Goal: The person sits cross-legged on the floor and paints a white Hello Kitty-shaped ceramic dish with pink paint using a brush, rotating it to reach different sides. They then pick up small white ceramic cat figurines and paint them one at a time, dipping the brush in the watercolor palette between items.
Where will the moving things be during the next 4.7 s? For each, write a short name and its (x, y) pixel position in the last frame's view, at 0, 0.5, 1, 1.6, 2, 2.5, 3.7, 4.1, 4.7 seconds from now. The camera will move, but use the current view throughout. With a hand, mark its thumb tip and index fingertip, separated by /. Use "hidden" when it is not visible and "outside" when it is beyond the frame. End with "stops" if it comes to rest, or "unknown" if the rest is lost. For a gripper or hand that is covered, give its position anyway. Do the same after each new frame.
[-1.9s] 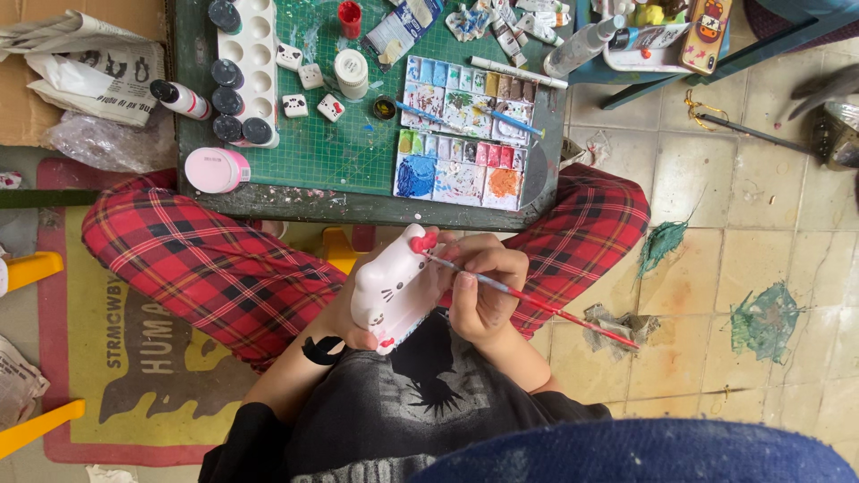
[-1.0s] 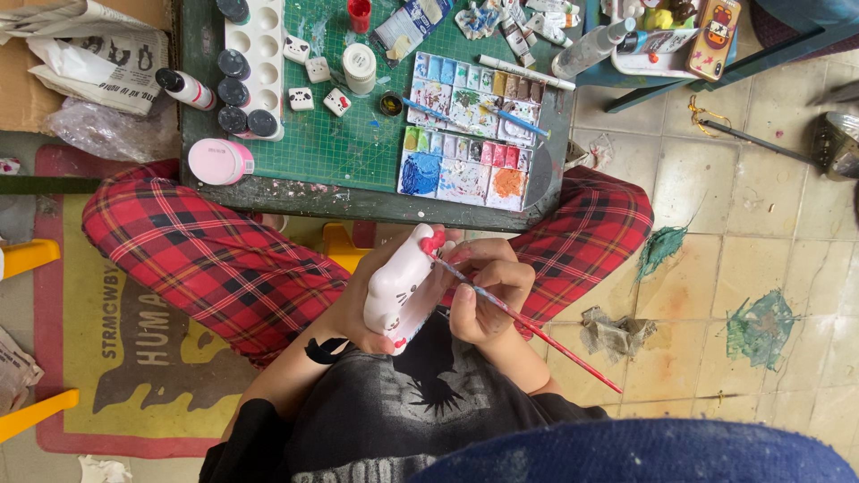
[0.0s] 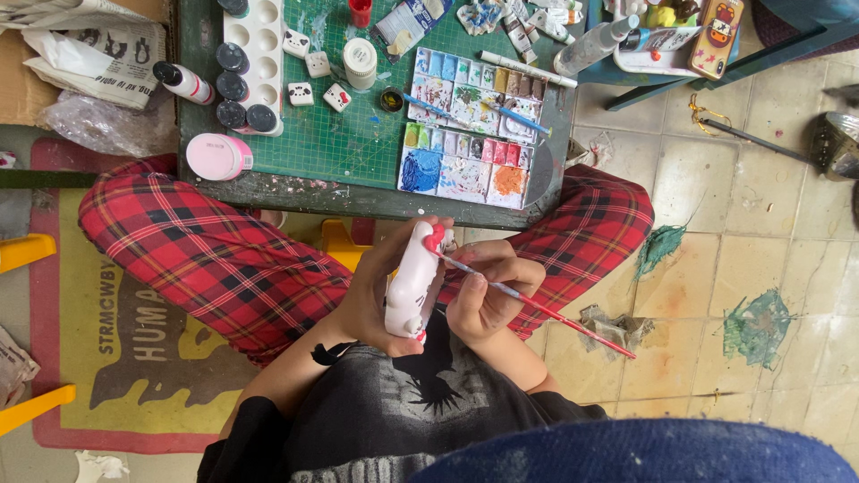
long red-handled paintbrush: (536, 305) (536, 305) (541, 304) (541, 310) (543, 287) (543, 277) (543, 338) stops
left hand: (418, 346)/(429, 219) (418, 346)/(429, 217) (417, 346)/(428, 219) (418, 347)/(428, 219) (414, 349)/(428, 220) (421, 348)/(427, 219) (447, 332)/(426, 212) stops
right hand: (476, 273)/(495, 268) (477, 271)/(496, 267) (480, 269)/(499, 265) (481, 274)/(502, 270) (483, 267)/(498, 258) (491, 259)/(505, 252) (471, 278)/(495, 276) stops

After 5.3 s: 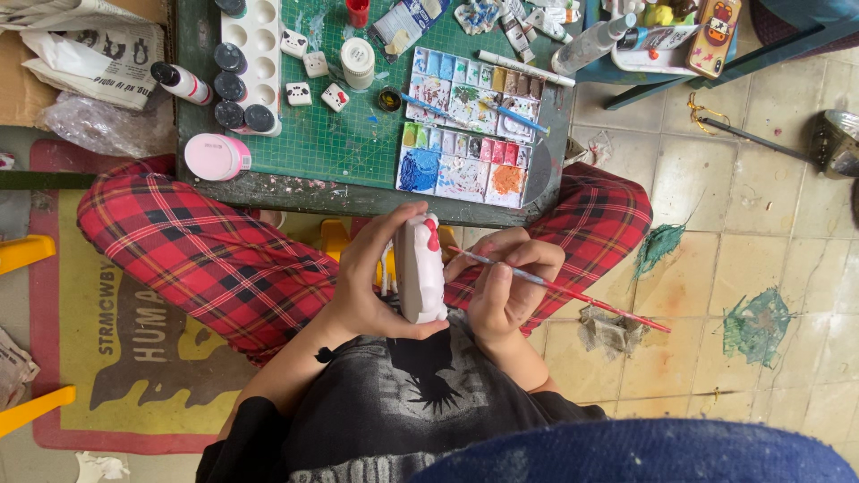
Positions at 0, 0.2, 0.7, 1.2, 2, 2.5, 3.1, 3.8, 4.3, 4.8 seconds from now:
white Hello Kitty ceramic dish: (420, 268) (399, 257) (374, 244) (377, 258) stops
long red-handled paintbrush: (558, 288) (571, 281) (515, 208) (521, 232) (524, 232) (529, 234) (526, 232) (530, 242) (541, 254) (540, 259)
left hand: (443, 319)/(412, 211) (406, 316)/(418, 196) (325, 263)/(401, 202) (334, 295)/(408, 222) (330, 305)/(416, 236) (332, 309)/(424, 238) stops
right hand: (502, 258)/(516, 251) (524, 251)/(536, 243) (476, 204)/(476, 204) (461, 225)/(464, 223) (473, 228)/(470, 227) (470, 229)/(469, 228) (473, 229)/(470, 226) (470, 238)/(470, 235) (470, 243)/(473, 236) (462, 245)/(467, 242)

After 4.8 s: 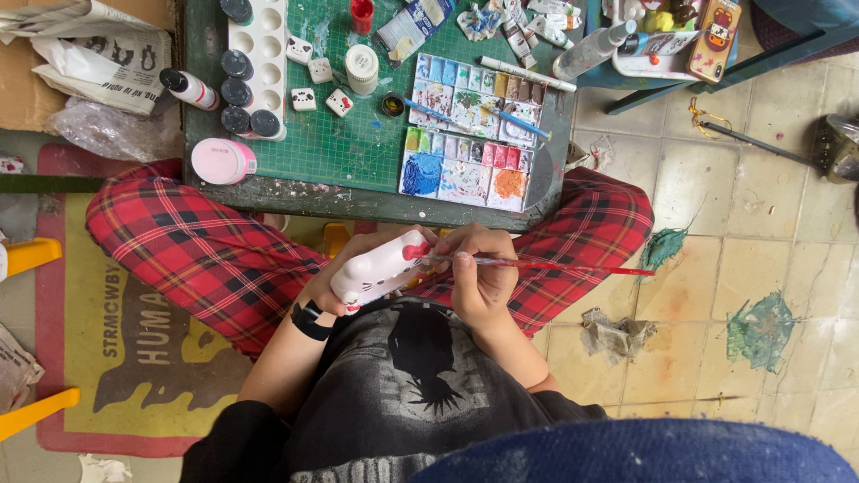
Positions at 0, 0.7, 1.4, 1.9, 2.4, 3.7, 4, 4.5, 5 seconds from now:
long red-handled paintbrush: (538, 266) (540, 284) (540, 273) (540, 280) (546, 264) (528, 259) (527, 258) (526, 265) (544, 219)
left hand: (336, 314)/(427, 243) (341, 313)/(426, 238) (339, 310)/(428, 240) (337, 309)/(428, 239) (332, 302)/(417, 229) (312, 280)/(398, 237) (303, 282)/(388, 242) (307, 281)/(399, 230) (407, 305)/(380, 201)
right hand: (461, 252)/(466, 248) (461, 260)/(468, 253) (467, 254)/(471, 247) (466, 257)/(472, 248) (478, 245)/(484, 236) (466, 244)/(474, 234) (468, 246)/(474, 237) (462, 248)/(468, 242) (506, 217)/(503, 213)

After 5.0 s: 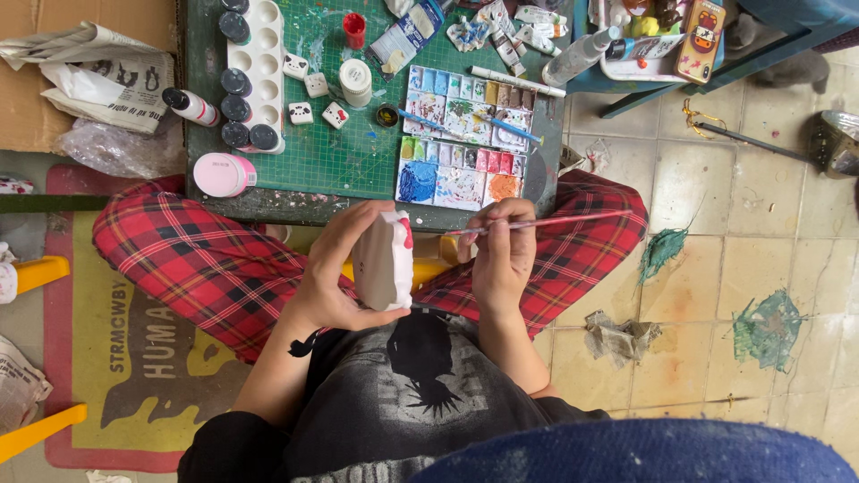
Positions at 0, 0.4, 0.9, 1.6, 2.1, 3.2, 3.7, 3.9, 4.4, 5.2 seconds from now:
white Hello Kitty ceramic dish: (384, 262) (402, 272) (406, 277) (405, 282) (404, 283) (392, 270) (354, 226) (343, 213) (315, 228) (337, 236)
long red-handled paintbrush: (537, 223) (535, 226) (541, 224) (558, 262) (558, 264) (559, 231) (494, 198) (491, 190) (478, 188) (491, 198)
left hand: (405, 310)/(375, 210) (419, 309)/(392, 236) (426, 314)/(401, 259) (424, 323)/(400, 266) (423, 323)/(400, 267) (410, 322)/(377, 231) (296, 231)/(354, 180) (285, 215)/(353, 171) (274, 202)/(326, 176) (283, 209)/(358, 188)
right hand: (500, 222)/(497, 218) (493, 243)/(483, 242) (487, 241)/(479, 241) (494, 265)/(483, 257) (492, 268)/(477, 261) (536, 225)/(521, 221) (462, 195)/(456, 194) (460, 185)/(454, 186) (455, 184)/(447, 187) (460, 195)/(456, 198)

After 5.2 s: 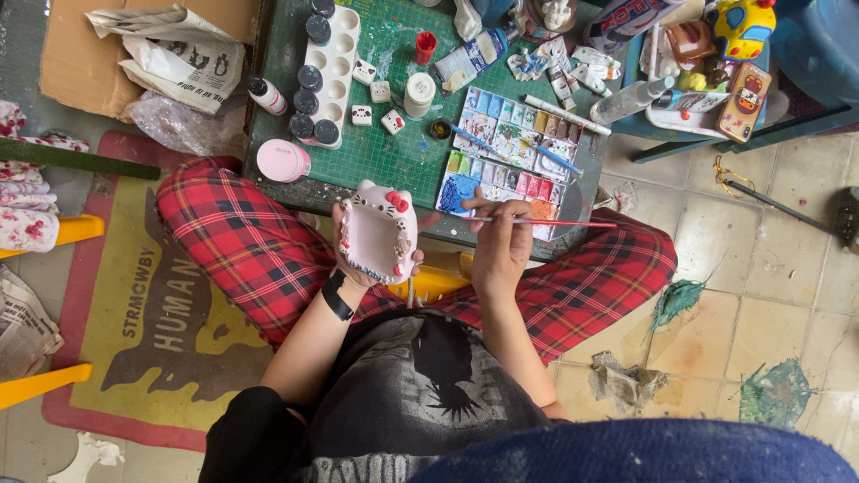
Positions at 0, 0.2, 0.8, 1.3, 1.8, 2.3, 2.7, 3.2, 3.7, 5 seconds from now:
white Hello Kitty ceramic dish: (376, 233) (372, 239) (373, 262) (382, 246) (397, 248) (404, 237) (399, 220) (392, 206) (388, 207) (383, 205)
long red-handled paintbrush: (533, 221) (530, 222) (500, 256) (521, 242) (536, 234) (550, 221) (518, 223) (513, 221) (510, 223) (496, 236)
left hand: (330, 199)/(404, 191) (328, 202)/(402, 204) (335, 219)/(399, 247) (334, 208)/(410, 208) (351, 223)/(409, 204) (366, 223)/(421, 205) (368, 198)/(401, 195) (353, 188)/(383, 178) (341, 184)/(381, 174) (336, 180)/(368, 174)
right hand: (503, 213)/(498, 216) (502, 216)/(499, 216) (452, 260)/(451, 256) (479, 233)/(477, 233) (480, 222)/(483, 226) (503, 204)/(505, 208) (486, 206)/(485, 209) (489, 205)/(486, 209) (483, 205)/(481, 208) (468, 212)/(472, 211)

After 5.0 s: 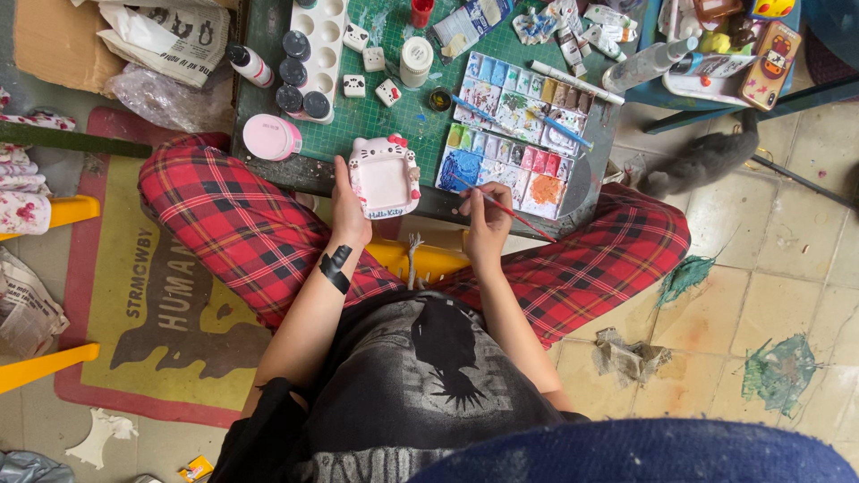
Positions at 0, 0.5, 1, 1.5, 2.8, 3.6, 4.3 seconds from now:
white Hello Kitty ceramic dish: (384, 177) (384, 169) (382, 164) (384, 164) (388, 160) stops
left hand: (333, 151)/(367, 144) (348, 138)/(365, 138) (340, 129)/(364, 130) (387, 208)/(338, 127) (390, 208)/(353, 133) (407, 200)/(357, 141) (411, 196)/(354, 150)
right hand: (475, 183)/(479, 182) (478, 186)/(484, 185) (476, 191)/(483, 189) (480, 190)/(484, 191) (483, 188)/(485, 191) (485, 189)/(488, 193) (495, 185)/(496, 188)

